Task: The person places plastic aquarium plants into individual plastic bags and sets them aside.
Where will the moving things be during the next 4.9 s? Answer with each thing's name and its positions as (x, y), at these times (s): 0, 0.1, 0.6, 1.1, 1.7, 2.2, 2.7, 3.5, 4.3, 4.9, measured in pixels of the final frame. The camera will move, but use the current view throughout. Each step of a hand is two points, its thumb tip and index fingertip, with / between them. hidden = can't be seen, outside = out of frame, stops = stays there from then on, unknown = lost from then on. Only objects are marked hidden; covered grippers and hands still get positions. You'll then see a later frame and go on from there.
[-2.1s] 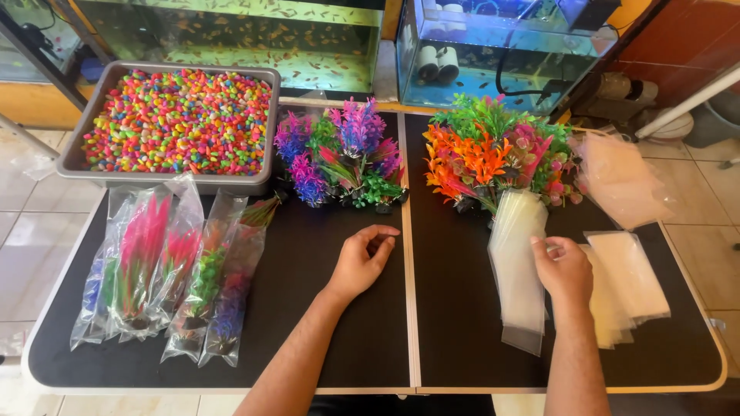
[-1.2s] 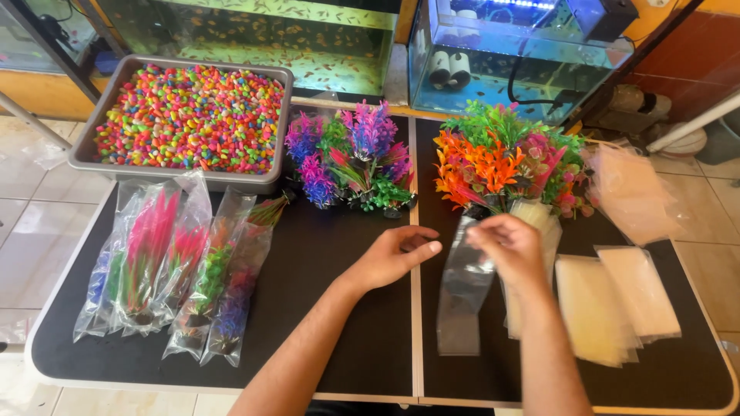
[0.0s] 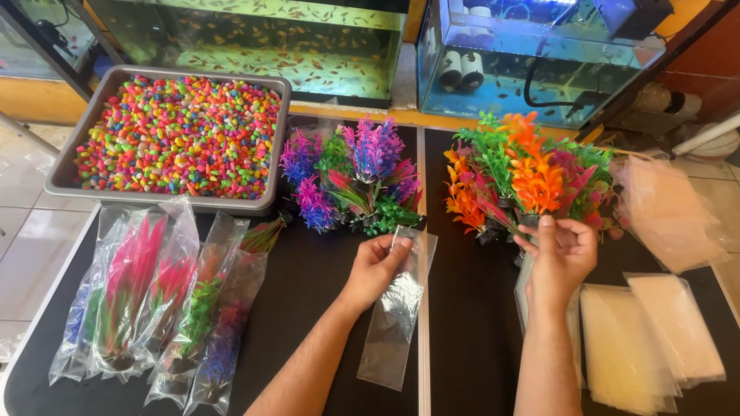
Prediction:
clear narrow plastic bag: (397, 307) (396, 307) (393, 311) (395, 311) (395, 316) (395, 316) (396, 315) (391, 322) (390, 340) (387, 346)
orange plastic aquarium plant: (534, 176) (537, 178) (562, 189) (574, 194) (512, 213) (498, 217) (461, 214) (461, 212) (486, 231) (493, 246)
left hand: (408, 242)/(415, 252) (411, 242)/(416, 252) (412, 247)/(414, 253) (415, 248)/(416, 257) (427, 261)/(426, 260) (428, 260)/(425, 258) (425, 259)/(422, 257) (436, 264)/(433, 258) (444, 292)/(448, 282) (447, 294)/(449, 283)
right hand: (548, 218)/(561, 223) (554, 220)/(562, 224) (604, 237)/(590, 225) (611, 255)/(594, 246) (472, 248)/(480, 225) (451, 254)/(474, 227) (450, 256)/(464, 236) (442, 255)/(452, 247) (454, 265)/(455, 256) (467, 251)/(466, 244)

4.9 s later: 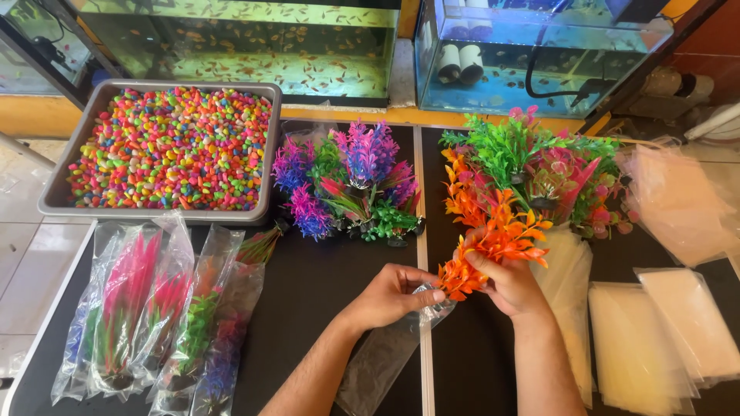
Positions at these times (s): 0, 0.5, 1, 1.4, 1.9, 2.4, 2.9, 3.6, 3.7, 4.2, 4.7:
clear narrow plastic bag: (387, 350) (387, 347) (389, 346) (393, 341) (395, 337) (393, 337) (393, 328) (393, 332) (395, 332) (402, 349) (401, 340)
orange plastic aquarium plant: (491, 245) (500, 246) (487, 245) (499, 246) (491, 247) (482, 248) (487, 248) (497, 242) (499, 244) (483, 244) (466, 230)
left hand: (447, 295)/(449, 283) (443, 298)/(446, 276) (446, 297)/(441, 243) (441, 301)/(440, 245) (438, 293)/(433, 235) (439, 289)/(432, 239) (433, 272)/(439, 257) (441, 282)/(445, 273) (440, 280)/(444, 275) (450, 293)/(450, 279) (438, 267)/(441, 268)
right hand: (466, 249)/(465, 242) (471, 247)/(471, 243) (459, 247)/(459, 241) (474, 244)/(474, 239) (460, 283)/(458, 238) (447, 272)/(457, 252) (450, 265)/(463, 248) (467, 262)/(482, 197) (471, 259)/(480, 206) (452, 253)/(463, 243) (450, 277)/(442, 229)

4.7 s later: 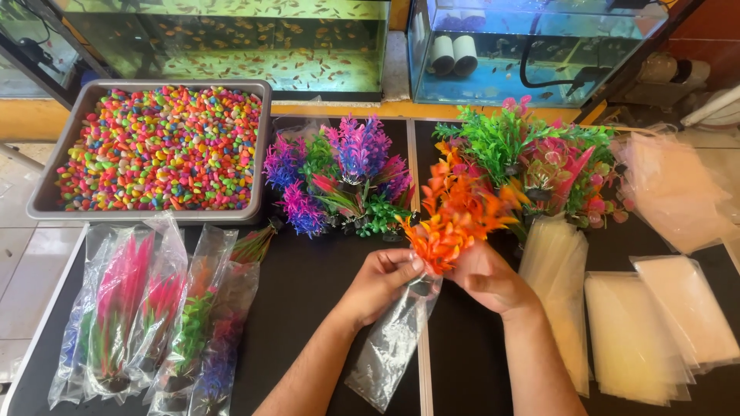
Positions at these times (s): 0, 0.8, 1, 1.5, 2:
orange plastic aquarium plant: (459, 225) (471, 238) (466, 238) (471, 244) (462, 242)
left hand: (432, 263)/(435, 264) (437, 288)/(443, 278) (435, 284)/(440, 278) (442, 286)/(444, 275) (441, 291)/(448, 290)
right hand: (444, 273)/(436, 225) (442, 272)/(439, 253) (441, 274)/(440, 258) (444, 262)/(444, 249) (453, 274)/(433, 239)

